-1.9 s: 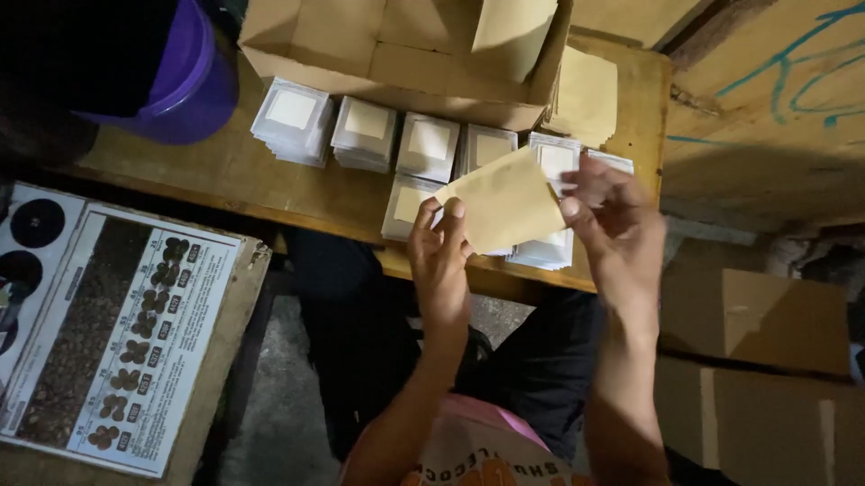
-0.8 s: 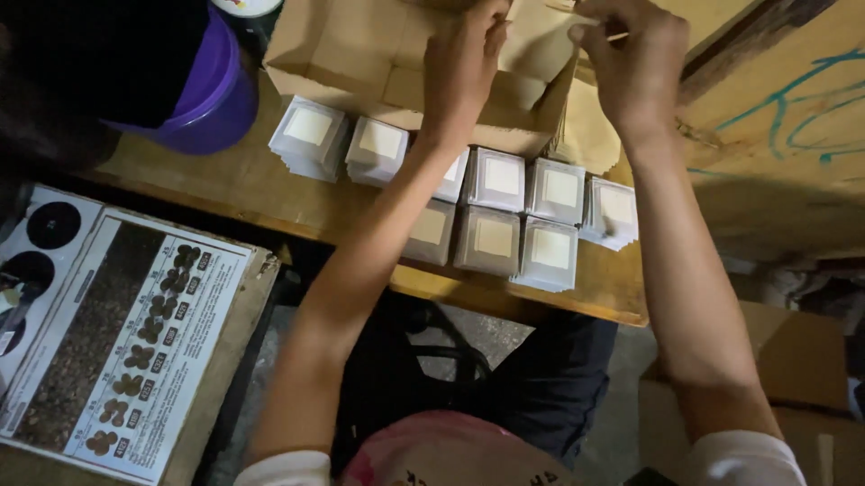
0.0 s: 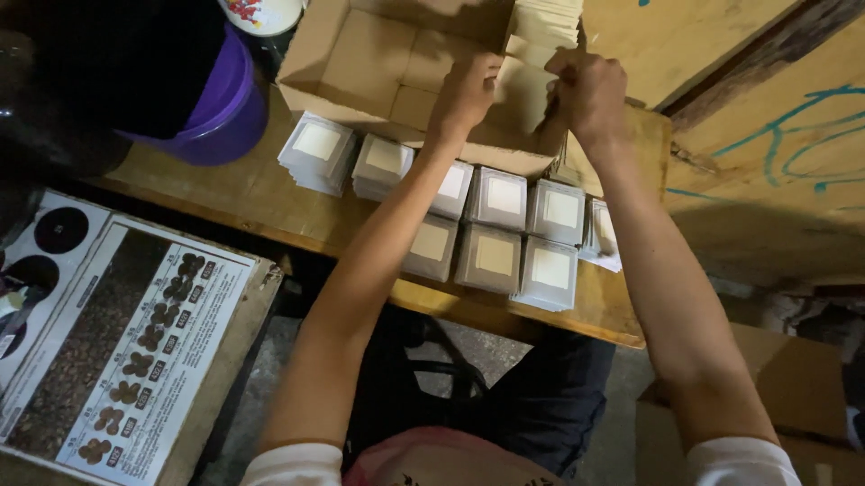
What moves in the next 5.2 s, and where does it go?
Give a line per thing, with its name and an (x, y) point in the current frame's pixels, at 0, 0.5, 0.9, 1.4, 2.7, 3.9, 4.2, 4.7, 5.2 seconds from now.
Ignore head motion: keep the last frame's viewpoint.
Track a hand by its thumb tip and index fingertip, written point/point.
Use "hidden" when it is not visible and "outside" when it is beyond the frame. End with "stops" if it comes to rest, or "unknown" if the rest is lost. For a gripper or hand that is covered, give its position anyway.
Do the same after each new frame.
tan paper envelope: (577, 162) (577, 162) (577, 162) (577, 162) (654, 141) (549, 233) (535, 243) (509, 240) (515, 250)
left hand: (490, 80)/(501, 60) (490, 85)/(503, 70) (488, 82)/(499, 65) (487, 84)/(481, 92) (520, 122)/(516, 95) (491, 218)/(488, 235) (474, 222)/(472, 243) (459, 218)/(467, 224) (462, 231)/(471, 234)
right hand: (572, 85)/(552, 73) (564, 81)/(555, 77) (562, 86)/(556, 73) (566, 92)/(558, 71) (662, 145)/(664, 150) (586, 226)/(607, 201) (572, 252)/(594, 216) (548, 243)/(571, 237) (557, 261)/(563, 243)

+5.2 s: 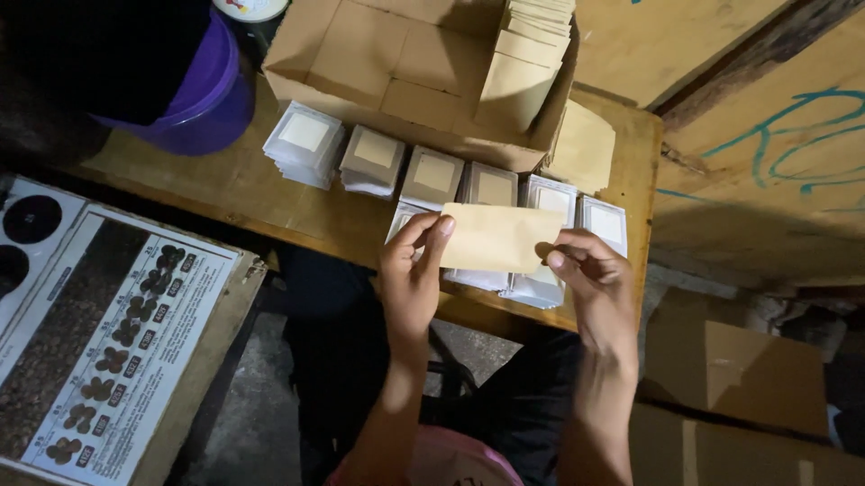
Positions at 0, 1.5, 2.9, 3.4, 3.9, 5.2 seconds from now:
tan paper envelope: (500, 239) (545, 257) (530, 243) (485, 233) (449, 214) (457, 227)
white sachet with cream label: (537, 282) (537, 282) (537, 282) (537, 282) (537, 282) (567, 279)
left hand: (448, 222)/(458, 225) (474, 258)/(468, 235) (479, 252)/(438, 183) (518, 257)/(450, 184) (474, 229)/(418, 175) (471, 234)/(437, 201)
right hand: (545, 256)/(551, 237) (606, 283)/(592, 284) (519, 320)/(530, 239) (493, 317)/(504, 265) (543, 273)/(573, 269) (562, 287)/(580, 283)

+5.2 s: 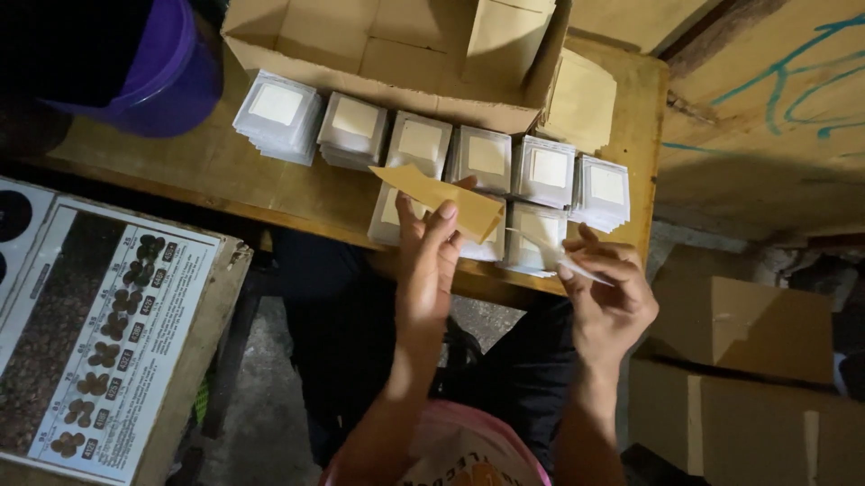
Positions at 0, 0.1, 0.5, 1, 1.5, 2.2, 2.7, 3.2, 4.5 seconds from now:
tan paper envelope: (441, 201) (444, 200) (453, 203) (458, 205) (469, 206) (470, 207) (440, 222) (492, 220) (529, 228)
white sachet with cream label: (557, 257) (549, 256) (538, 249) (539, 247) (535, 252) hidden hidden hidden hidden
left hand: (454, 209)/(419, 174) (457, 216)/(419, 185) (468, 218)/(424, 181) (485, 219)/(420, 175) (504, 220)/(420, 175) (500, 218)/(420, 169) (447, 206)/(399, 172) (459, 226)/(432, 176) (491, 240)/(478, 205)
right hand: (556, 260)/(575, 255) (547, 261)/(563, 262) (535, 256)/(543, 255) (536, 250)/(543, 245) (521, 253)/(530, 243) (520, 251)/(505, 226) (478, 282)/(470, 253) (501, 259)/(505, 238) (571, 224)/(591, 201)

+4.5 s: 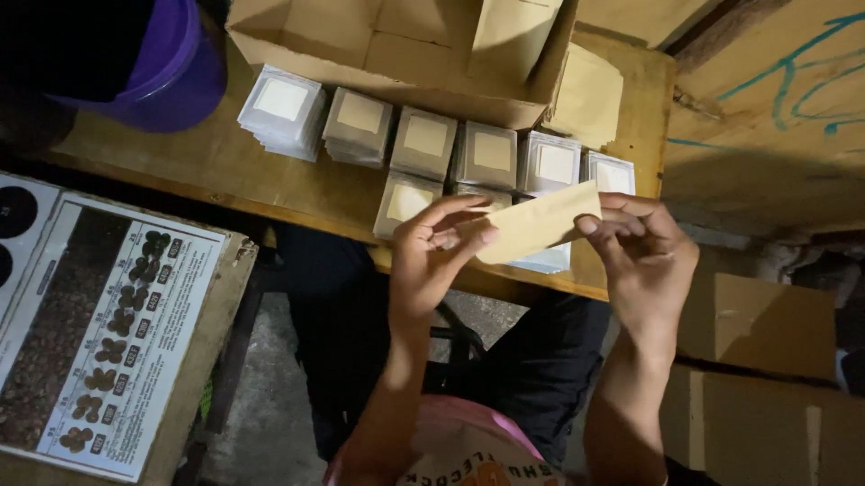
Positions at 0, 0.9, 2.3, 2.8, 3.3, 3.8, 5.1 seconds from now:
tan paper envelope: (538, 223) (524, 228) (523, 17) (517, 29) stops
tan paper envelope: (588, 96) (588, 96) (588, 96) (588, 96) (588, 96) (606, 91) (538, 209)
left hand: (499, 236)/(486, 201) (503, 210)/(494, 195) (481, 13)/outside (466, 27)/(468, 38) (468, 42)/(460, 42) (493, 25)/(478, 2) (484, 194)/(482, 199)
right hand: (579, 219)/(600, 196) (556, 216)/(571, 196) (557, 1)/(565, 3) (546, 19)/outside (616, 41)/(624, 35) (605, 102)/(627, 114) (567, 231)/(599, 193)

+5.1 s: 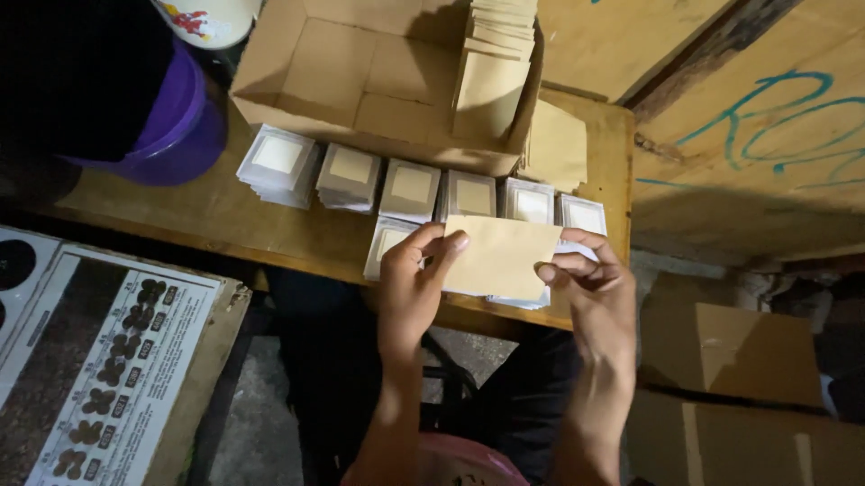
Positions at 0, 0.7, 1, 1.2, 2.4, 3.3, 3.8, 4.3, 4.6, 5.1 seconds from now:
tan paper envelope: (500, 258) (495, 272) (492, 276) (494, 273) (495, 278) (490, 284) (511, 270) (504, 283) (493, 285) (513, 254)
left hand: (462, 240)/(461, 244) (461, 263)/(459, 275) (458, 264)/(456, 279) (458, 261)/(453, 280) (489, 287)/(468, 269) (452, 267)/(462, 287) (462, 273)/(464, 267) (467, 270)/(466, 255) (446, 262)/(446, 256) (424, 260)/(418, 243)
right hand: (541, 270)/(566, 235) (525, 282)/(549, 267) (523, 286)/(546, 278) (524, 282)/(550, 275) (523, 289)/(530, 290) (529, 283)/(519, 300) (552, 283)/(538, 284) (543, 292)/(532, 270) (536, 299)/(523, 277) (558, 272)/(542, 243)

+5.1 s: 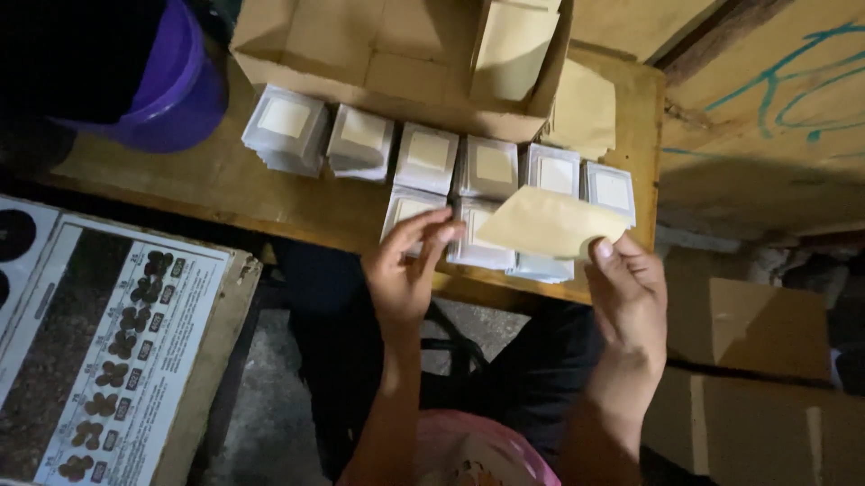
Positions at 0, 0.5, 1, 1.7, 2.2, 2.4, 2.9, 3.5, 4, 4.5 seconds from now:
tan paper envelope: (551, 224) (456, 223) (459, 222) (417, 211) (419, 211) (421, 210) (444, 212) (451, 214) (451, 217) (454, 221)
white sachet with cream label: (545, 265) (545, 265) (545, 265) (545, 265) (578, 241) (589, 244) (539, 232) (530, 217) (513, 224) (511, 227)
left hand: (453, 230)/(448, 211) (482, 247)/(425, 171) (479, 233)/(422, 170) (421, 223)/(383, 178) (420, 219)/(387, 176) (422, 219)/(388, 178) (459, 222)/(409, 176) (478, 228)/(407, 179) (462, 220)/(419, 185) (460, 235)/(418, 210)
right hand: (598, 244)/(578, 213) (473, 285)/(471, 264) (470, 282)/(461, 263) (543, 255)/(579, 254) (562, 267)/(593, 268) (574, 263)/(593, 262) (525, 265)/(534, 263) (520, 255)/(529, 250) (508, 257)/(520, 254) (513, 256)/(518, 250)

